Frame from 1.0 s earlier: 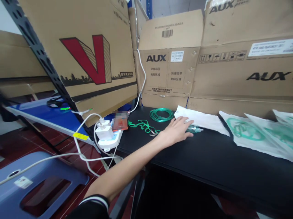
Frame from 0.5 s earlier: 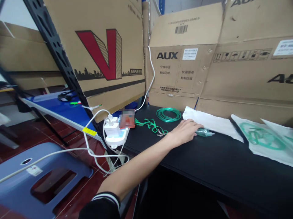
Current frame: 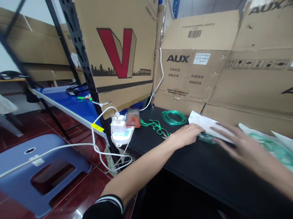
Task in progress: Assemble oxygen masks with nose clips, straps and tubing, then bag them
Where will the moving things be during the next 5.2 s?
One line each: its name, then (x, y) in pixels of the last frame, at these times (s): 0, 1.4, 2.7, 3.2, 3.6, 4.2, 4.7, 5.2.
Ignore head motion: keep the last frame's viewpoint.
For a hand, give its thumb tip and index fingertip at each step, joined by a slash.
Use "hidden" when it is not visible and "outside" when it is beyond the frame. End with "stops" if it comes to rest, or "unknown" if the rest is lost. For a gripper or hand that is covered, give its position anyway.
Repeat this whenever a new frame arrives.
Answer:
clear green oxygen mask: (206, 139) (224, 167) (235, 173) (242, 181) (240, 178) (229, 164) (236, 167) (238, 169)
metal nose clip: hidden hidden hidden (219, 169) (223, 163) (223, 160) (224, 160) (225, 164)
left hand: (199, 138)/(206, 134) (173, 139)/(177, 137) (211, 155)/(217, 162) (223, 178)/(235, 173) (222, 167)/(218, 158) (225, 161)/(220, 169) (222, 161)/(221, 164) (221, 164)/(227, 168)

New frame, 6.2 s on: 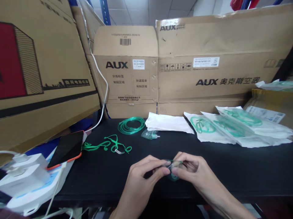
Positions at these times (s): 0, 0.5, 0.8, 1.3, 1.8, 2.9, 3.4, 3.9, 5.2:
clear green oxygen mask: (174, 170) (174, 172) (174, 173) (173, 179) (172, 180) (171, 180) (169, 163) (169, 166) (168, 168)
metal nose clip: (170, 167) (172, 170) (173, 172) (173, 182) (174, 184) (173, 184) (166, 161) (164, 164) (163, 166)
metal nose clip: (119, 152) (119, 152) (119, 152) (119, 152) (119, 152) (119, 152) (119, 152) (119, 152) (135, 163)
green elastic strap: (116, 144) (116, 144) (116, 144) (116, 144) (116, 144) (116, 144) (116, 144) (116, 144) (148, 157)
left hand: (168, 169)/(172, 166) (169, 171)/(172, 170) (171, 173)/(174, 170) (179, 186)/(172, 186) (175, 181)/(172, 187) (174, 178)/(172, 187) (164, 165)/(165, 171) (161, 169)/(163, 179) (136, 163)/(141, 157)
right hand: (171, 171)/(174, 172) (172, 174)/(175, 176) (172, 177)/(174, 177) (173, 186)/(176, 185) (175, 185)/(177, 187) (173, 181)/(175, 186) (168, 173)/(166, 158) (174, 172)/(168, 161) (174, 171)/(167, 161)

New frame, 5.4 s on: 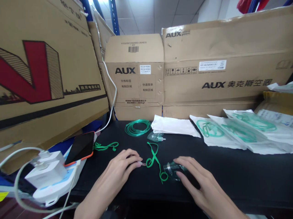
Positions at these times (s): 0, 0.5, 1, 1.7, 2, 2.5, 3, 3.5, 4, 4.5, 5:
clear green oxygen mask: (174, 171) (176, 166) (180, 163) (180, 163) (179, 164) (188, 156) (185, 160) (182, 168) (184, 179) stops
metal nose clip: (169, 168) (171, 164) (172, 162) (173, 158) (174, 161) hidden hidden hidden hidden hidden hidden
metal nose clip: (142, 164) (130, 158) (117, 152) stops
green elastic strap: (154, 159) (154, 159) (155, 157) (152, 156) (154, 155) (155, 148) (156, 150) (156, 149) (157, 150) (169, 167) (173, 173)
left hand: (139, 161)/(143, 162) (131, 154)/(132, 156) (156, 177)/(163, 186) (165, 188)/(166, 186) (168, 183)/(171, 193) (171, 160)/(177, 162) (169, 161)/(173, 163) (169, 161)/(173, 165) (175, 171)/(181, 175) (182, 176)/(185, 170) (181, 175)/(185, 173)
right hand: (180, 173)/(173, 163) (182, 168)/(176, 159) (176, 185)/(167, 182) (183, 185)/(179, 189) (185, 180)/(178, 177) (190, 156)/(186, 153) (186, 165)/(182, 156) (181, 175)/(181, 163) (183, 170)/(179, 168) (183, 170)/(181, 173) (184, 171)/(181, 175)

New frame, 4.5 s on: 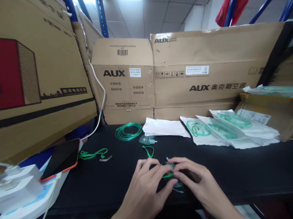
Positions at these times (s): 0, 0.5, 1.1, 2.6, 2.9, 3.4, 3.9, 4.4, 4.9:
clear green oxygen mask: (175, 179) (174, 179) (171, 174) (169, 175) (165, 172) (165, 173) (170, 168) (170, 169) (174, 165)
green elastic strap: (160, 170) (164, 176) (164, 174) (165, 169) (149, 169) (149, 167) (158, 166) (157, 180) (160, 172)
left hand: (173, 178)/(175, 172) (171, 177)/(175, 175) (168, 176)/(172, 174) (165, 175)/(170, 169) (141, 164)/(150, 162) (147, 173)/(148, 178) (157, 166)/(161, 169) (159, 166)/(161, 169) (164, 172)/(167, 177)
right hand: (174, 172)/(172, 176) (175, 173)/(172, 178) (179, 166)/(179, 174) (177, 170)/(174, 174) (172, 181)/(163, 172) (171, 189)/(160, 171) (173, 176)/(166, 164) (171, 171)/(167, 163) (175, 164)/(172, 161)

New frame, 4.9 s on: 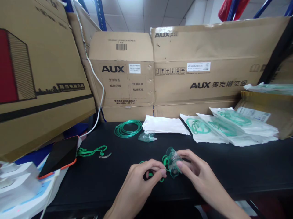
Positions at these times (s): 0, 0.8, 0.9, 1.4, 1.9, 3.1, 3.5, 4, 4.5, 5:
clear green oxygen mask: (174, 162) (173, 164) (173, 164) (167, 163) (168, 158) (166, 163) (170, 165) (178, 169) (186, 161) (181, 162)
metal nose clip: (169, 162) (172, 160) (171, 160) (165, 159) (167, 156) (162, 159) (168, 162) hidden hidden hidden
green elastic strap: (160, 169) (160, 175) (160, 175) (159, 183) (158, 177) (165, 172) (166, 180) (164, 169) (158, 164) (156, 158)
left hand: (164, 169)/(167, 174) (167, 175)/(170, 177) (167, 175)/(170, 177) (166, 174)/(169, 179) (167, 179)/(171, 168) (161, 178)/(165, 178) (163, 183)/(170, 179) (168, 173)/(166, 162) (146, 165)/(146, 164) (134, 147)/(135, 156)
right hand: (176, 162)/(172, 159) (174, 165)/(173, 163) (174, 165)/(174, 162) (173, 173)/(168, 174) (173, 169)/(171, 173) (198, 165)/(196, 168) (191, 182)/(181, 184) (183, 178)/(168, 167) (183, 172)/(180, 159) (180, 173)/(178, 167)

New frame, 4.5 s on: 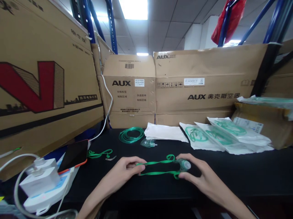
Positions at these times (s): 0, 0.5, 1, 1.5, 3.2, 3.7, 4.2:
clear green oxygen mask: (184, 165) (179, 166) (179, 164) (175, 170) (179, 169) stops
green elastic strap: (158, 168) (156, 162) (156, 165) (160, 168) (166, 165) stops
coiled green tubing: (132, 134) (132, 134) (132, 134) (132, 134) (133, 136) (130, 134) (124, 119)
left hand: (147, 165)/(147, 165) (138, 148)/(138, 156) (144, 158)/(144, 163) (140, 140)/(139, 136) (137, 138)/(136, 135) (137, 135)/(136, 132) (129, 121)/(127, 118)
right hand: (179, 173)/(176, 162) (175, 173)/(175, 168) (176, 169)/(174, 159) (173, 176)/(169, 165) unknown

